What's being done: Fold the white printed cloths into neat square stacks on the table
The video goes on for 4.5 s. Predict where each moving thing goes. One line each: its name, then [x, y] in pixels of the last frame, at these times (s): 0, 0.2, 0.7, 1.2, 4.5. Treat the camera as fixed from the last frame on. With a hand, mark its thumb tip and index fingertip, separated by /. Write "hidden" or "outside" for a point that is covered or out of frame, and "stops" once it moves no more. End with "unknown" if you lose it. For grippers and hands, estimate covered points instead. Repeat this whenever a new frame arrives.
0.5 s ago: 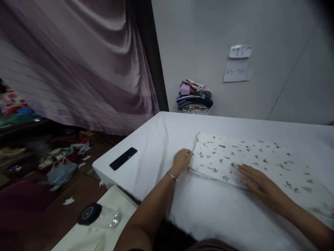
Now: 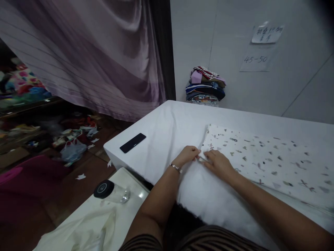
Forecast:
white printed cloth: [261, 157] [261, 157] [265, 161] [268, 162] [223, 154]
left hand: [201, 151]/[199, 156] [198, 151]/[198, 153] [198, 155]/[199, 160] [200, 160]/[198, 161] [202, 159]/[200, 152]

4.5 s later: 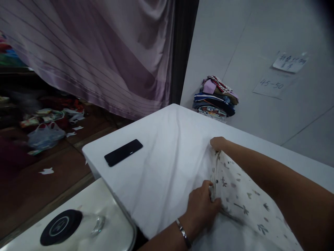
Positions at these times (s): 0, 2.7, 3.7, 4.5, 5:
white printed cloth: [250, 202] [263, 200] [264, 196] [267, 197] [271, 198]
left hand: [217, 201]/[213, 187] [218, 149]/[214, 150] [221, 150]/[213, 147] [223, 157]/[214, 148] [257, 222]/[254, 216]

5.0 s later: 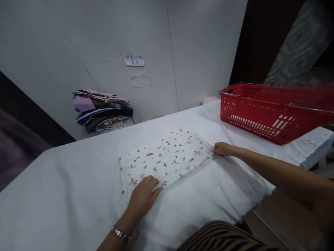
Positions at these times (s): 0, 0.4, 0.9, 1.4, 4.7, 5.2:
white printed cloth: [164, 162] [165, 162] [170, 159] [175, 160] stops
left hand: [161, 189]/[161, 186] [158, 189]/[159, 189] [156, 190]/[158, 189] [157, 198]/[161, 193] [132, 172]/[128, 179] [132, 176]/[130, 185]

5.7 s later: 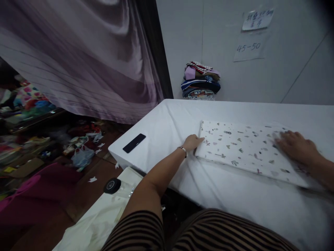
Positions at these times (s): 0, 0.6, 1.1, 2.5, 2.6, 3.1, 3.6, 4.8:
white printed cloth: [248, 148] [254, 151] [257, 151] [253, 149] [254, 150] [243, 145] [239, 145] [244, 147]
left hand: [204, 139]/[199, 143] [195, 146]/[197, 148] [202, 157]/[198, 162] [198, 154]/[194, 149] [198, 152]/[193, 148] stops
right hand: [273, 141]/[273, 136] [200, 156]/[200, 155] [203, 152]/[202, 153] [202, 154]/[200, 155] [201, 155]/[199, 155] [266, 177]/[256, 168] outside outside

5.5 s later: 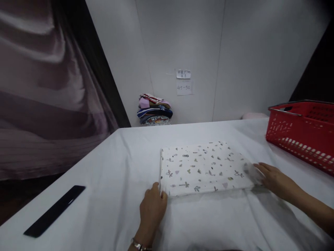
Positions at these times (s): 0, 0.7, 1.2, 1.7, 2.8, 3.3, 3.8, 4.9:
white printed cloth: [202, 167] [203, 169] [203, 169] [203, 169] [193, 174] stops
left hand: [161, 191]/[158, 184] [183, 166]/[178, 159] [180, 155]/[173, 150] [167, 152]/[164, 148] [160, 159]/[163, 159] [161, 161]/[164, 160] [163, 159]/[163, 159] [165, 156]/[164, 156]
right hand: [257, 178]/[250, 165] [218, 165]/[213, 155] [211, 149]/[211, 144] unknown

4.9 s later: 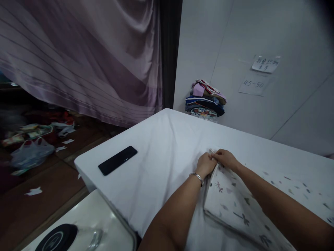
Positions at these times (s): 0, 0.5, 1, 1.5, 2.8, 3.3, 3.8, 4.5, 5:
white printed cloth: [250, 208] [253, 206] [258, 200] [252, 195] [249, 202] [264, 205] [262, 201] [265, 194] [275, 203]
left hand: [216, 161]/[213, 159] [213, 155]/[212, 156] [216, 153]/[212, 155] [215, 153]/[214, 155] [213, 149]/[212, 149] [212, 150]/[212, 149] [212, 151]/[210, 148] [213, 150]/[212, 151] unknown
right hand: [213, 155]/[215, 157] [215, 153]/[214, 152] [234, 156]/[232, 153] [236, 161]/[234, 157] [325, 190]/[322, 188] unknown

